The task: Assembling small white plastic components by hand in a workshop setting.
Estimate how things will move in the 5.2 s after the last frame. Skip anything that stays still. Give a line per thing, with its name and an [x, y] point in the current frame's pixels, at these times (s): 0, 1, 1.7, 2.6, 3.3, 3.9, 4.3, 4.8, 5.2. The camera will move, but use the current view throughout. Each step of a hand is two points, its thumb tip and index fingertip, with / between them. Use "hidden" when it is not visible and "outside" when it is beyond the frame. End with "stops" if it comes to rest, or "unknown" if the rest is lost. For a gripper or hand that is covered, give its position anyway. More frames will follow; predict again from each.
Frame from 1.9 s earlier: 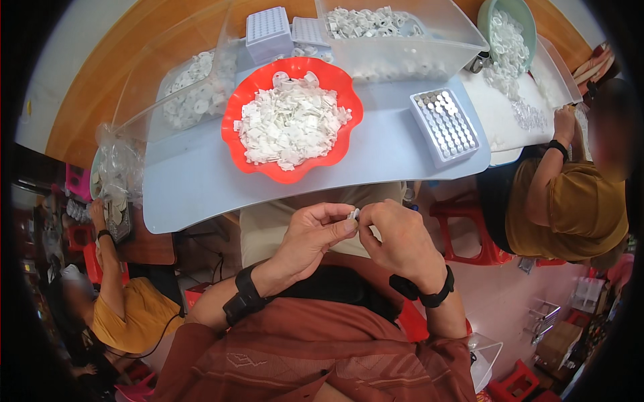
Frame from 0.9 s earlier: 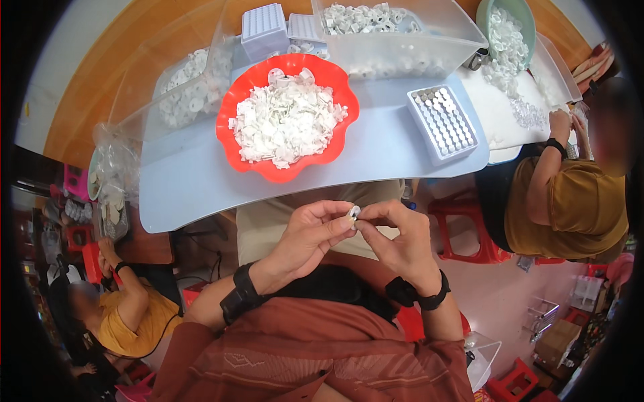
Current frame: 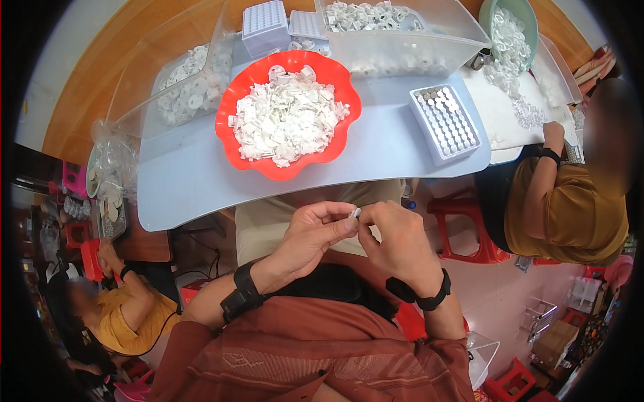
round white plastic LED housing: [356, 213] [362, 221] [359, 218] [361, 217] [363, 220] [364, 221] [363, 220] stops
left hand: [347, 220]/[355, 209] [352, 227]/[363, 214] [348, 222]/[360, 211] [352, 222]/[360, 211] [357, 229]/[362, 216] [353, 226]/[361, 213] [353, 223]/[362, 212] [351, 228]/[360, 216] [349, 228]/[357, 215]
right hand: [363, 224]/[368, 222] [367, 225]/[370, 218] [368, 226]/[370, 217] [369, 228]/[376, 227] [371, 226]/[378, 222] [373, 236]/[371, 224] [370, 237]/[370, 225] [442, 165]/[444, 152] [454, 114]/[454, 110]

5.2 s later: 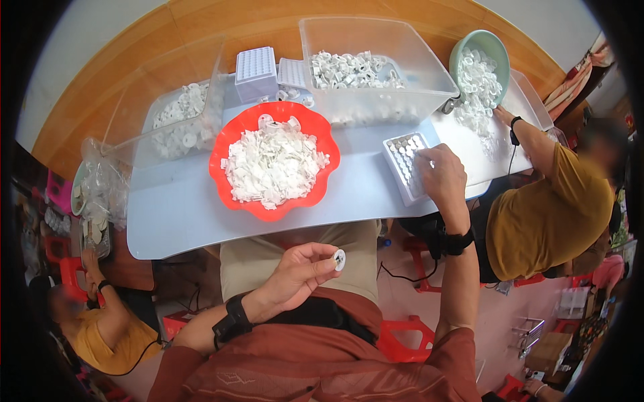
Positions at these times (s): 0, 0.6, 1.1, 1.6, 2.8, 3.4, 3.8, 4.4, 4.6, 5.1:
small silver button battery: [417, 152] [381, 202] [339, 255] [340, 254] [343, 257] [342, 262] hidden hidden hidden hidden
left hand: [329, 263]/[336, 252] [325, 256]/[333, 243] [322, 258]/[330, 246] [323, 258]/[330, 247] [328, 262]/[335, 248] [333, 267]/[338, 253] [337, 270]/[341, 255] [336, 269]/[342, 256] [335, 269]/[341, 256] [337, 274]/[343, 259]
right hand: [423, 158]/[423, 154] [398, 205]/[397, 199] [343, 263]/[342, 254] [345, 261]/[345, 254] [349, 265]/[352, 260] [346, 267]/[348, 261] [348, 265]/[352, 259] [344, 264]/[348, 260] [345, 266]/[347, 259] [350, 271]/[351, 263]

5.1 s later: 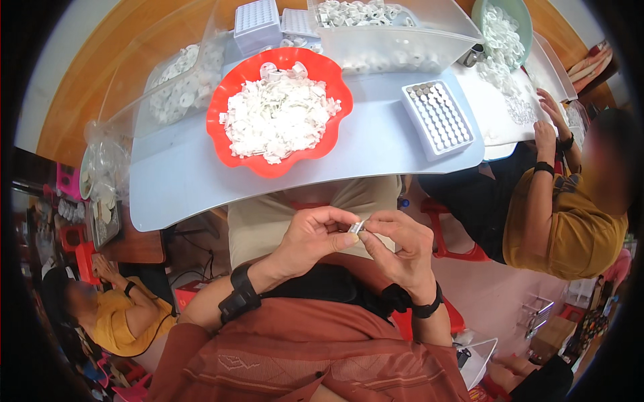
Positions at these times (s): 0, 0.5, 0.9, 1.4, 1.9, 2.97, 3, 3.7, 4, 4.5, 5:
round white plastic LED housing: [356, 227] [355, 228] [351, 227] [321, 228] [304, 226] [283, 218] [283, 218] [281, 215] [281, 213] stops
small flat white plastic tab: hidden hidden hidden hidden [286, 138] [294, 127] [293, 127] [300, 129] [299, 130] [303, 125] [308, 132]
left hand: [351, 237]/[358, 220] [354, 240]/[359, 222] [350, 239]/[356, 221] [317, 238]/[325, 218] [299, 236]/[306, 218] [272, 224]/[283, 205] stops
right hand: [365, 235]/[367, 225] [366, 233]/[373, 224] [363, 234]/[364, 231] [313, 163]/[309, 151] [296, 138]/[293, 131] [297, 131]/[293, 121] [296, 130]/[293, 121] [303, 134]/[298, 123] [301, 137]/[295, 126] [302, 132]/[295, 122] [309, 140]/[301, 128]

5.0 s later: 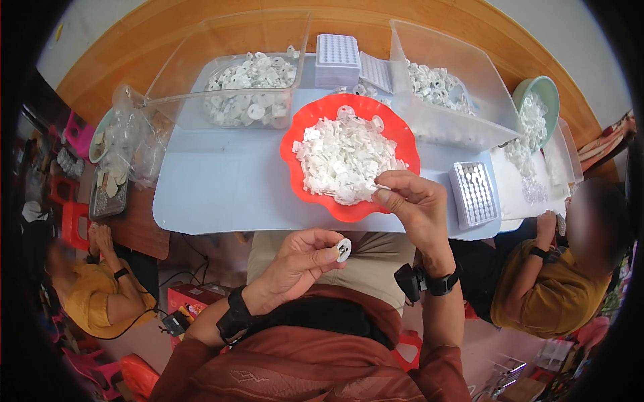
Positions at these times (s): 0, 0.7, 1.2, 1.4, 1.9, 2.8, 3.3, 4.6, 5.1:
round white plastic LED housing: [341, 249] [343, 248] [349, 250] [350, 250] [355, 251] [360, 253] stops
small flat white plastic tab: [381, 187] [364, 234] [359, 248] [363, 247] [363, 249] [364, 252] stops
right hand: [380, 195]/[377, 182] [370, 239]/[369, 228] [364, 253]/[362, 239] [369, 250]/[367, 236] [368, 254]/[366, 240] [370, 257]/[368, 244] [373, 257]/[372, 246] stops

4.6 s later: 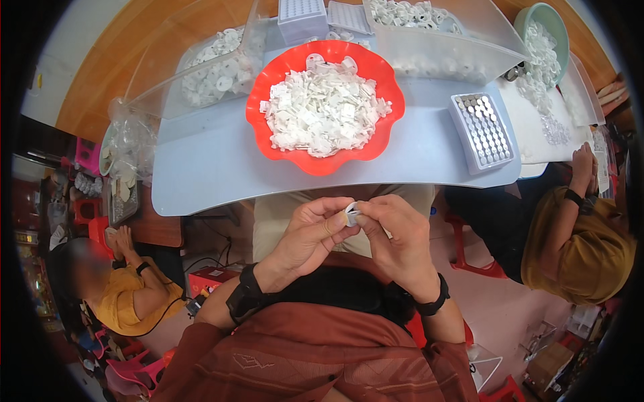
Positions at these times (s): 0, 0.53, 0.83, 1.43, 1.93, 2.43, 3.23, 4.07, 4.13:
round white plastic LED housing: [351, 214] [351, 216] [351, 220] [354, 218] [354, 217] [353, 220] [357, 224] stops
left hand: [341, 217]/[351, 201] [341, 218]/[353, 204] [340, 223]/[353, 209] [342, 222]/[354, 206] [343, 220]/[355, 205] [343, 223]/[355, 206] [344, 228]/[357, 215] stops

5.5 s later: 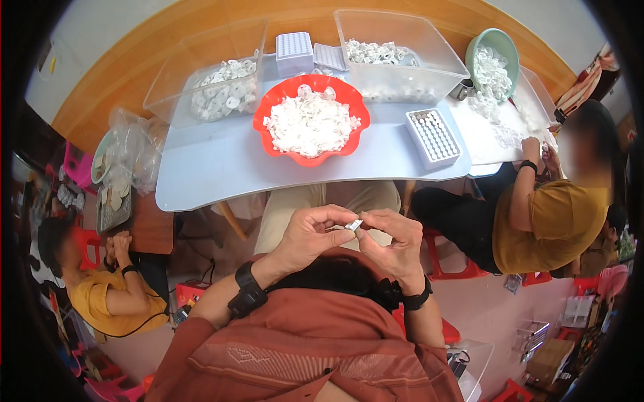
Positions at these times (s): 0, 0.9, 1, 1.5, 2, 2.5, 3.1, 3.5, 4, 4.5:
round white plastic LED housing: [353, 225] [362, 223] [361, 222] [331, 202] hidden hidden hidden hidden hidden hidden
left hand: [348, 234]/[356, 221] [363, 234]/[362, 205] [361, 232]/[360, 205] [332, 214]/[332, 194] [236, 95]/[233, 82] [242, 104]/[238, 92] [265, 134]/[266, 125] stops
right hand: [359, 233]/[362, 217] [372, 233]/[379, 218] [370, 231]/[376, 218] [373, 233]/[375, 223] [395, 239]/[396, 234] [403, 237]/[404, 230] [383, 231]/[382, 225] [374, 227]/[373, 220] [366, 210]/[367, 206] [360, 144]/[360, 139]

